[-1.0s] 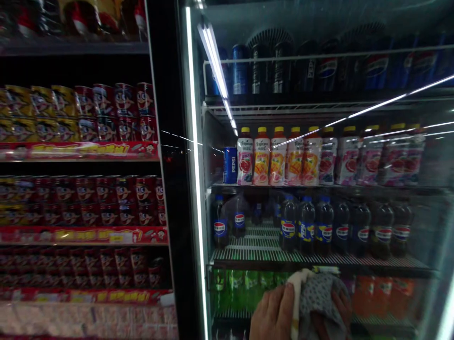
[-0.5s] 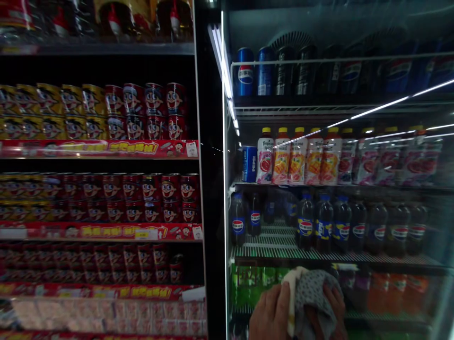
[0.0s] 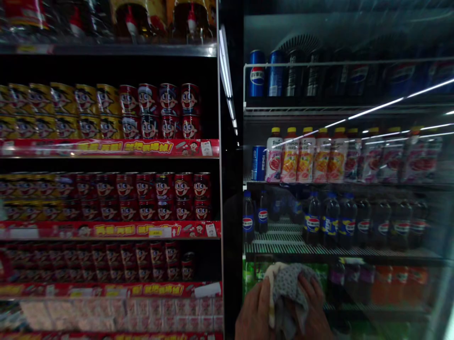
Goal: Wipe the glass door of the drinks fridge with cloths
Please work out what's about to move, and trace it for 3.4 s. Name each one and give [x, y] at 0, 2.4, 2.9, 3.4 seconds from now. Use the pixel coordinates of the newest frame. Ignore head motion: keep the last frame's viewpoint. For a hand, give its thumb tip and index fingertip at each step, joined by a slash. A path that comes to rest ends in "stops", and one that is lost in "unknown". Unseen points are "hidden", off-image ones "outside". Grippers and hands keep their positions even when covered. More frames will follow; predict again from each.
cream polka-dot cloth: [271, 283] [283, 189] [355, 322] [274, 180]
grey dotted cloth: [291, 291] hidden hidden [450, 200]
left hand: [260, 313]/[267, 281] [306, 188]/[274, 175] [374, 306]/[366, 334] [305, 195]/[275, 175]

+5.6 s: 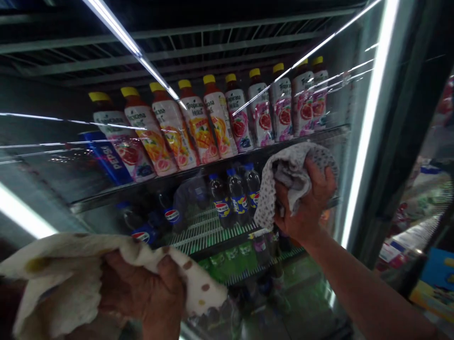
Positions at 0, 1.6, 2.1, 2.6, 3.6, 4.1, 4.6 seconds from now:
cream polka-dot cloth: hidden outside [195, 335] [212, 314] outside [104, 324] [216, 292]
grey dotted cloth: [291, 175] [343, 269] [320, 265] [290, 259] hidden hidden [276, 255]
right hand: [273, 202]/[268, 179] [336, 287]/[336, 285] unknown

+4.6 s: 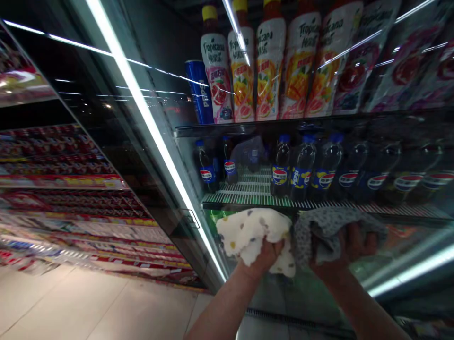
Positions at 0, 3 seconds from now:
cream polka-dot cloth: [254, 234] [184, 230]
grey dotted cloth: [333, 234] [284, 231]
left hand: [274, 240]/[274, 229] [211, 228]/[191, 220]
right hand: [303, 236]/[309, 233] [278, 242]/[280, 227]

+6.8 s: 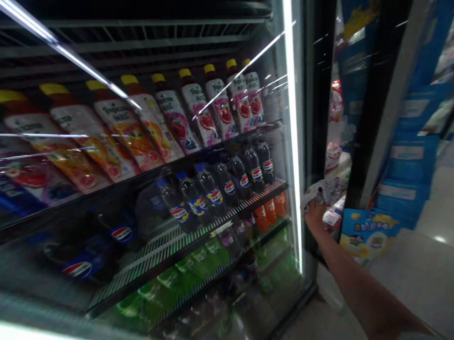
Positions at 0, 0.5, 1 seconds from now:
left hand: [187, 309]/[174, 293] outside outside

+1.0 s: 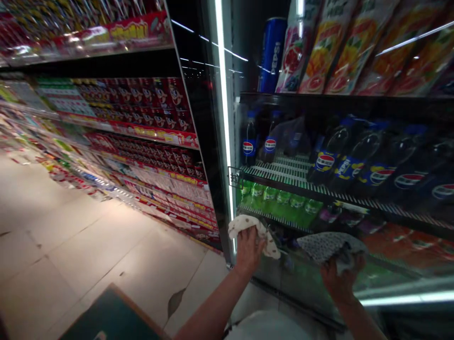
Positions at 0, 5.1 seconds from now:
cream polka-dot cloth: [252, 231] [347, 265]
left hand: [260, 238]/[253, 224] [326, 272]/[335, 269]

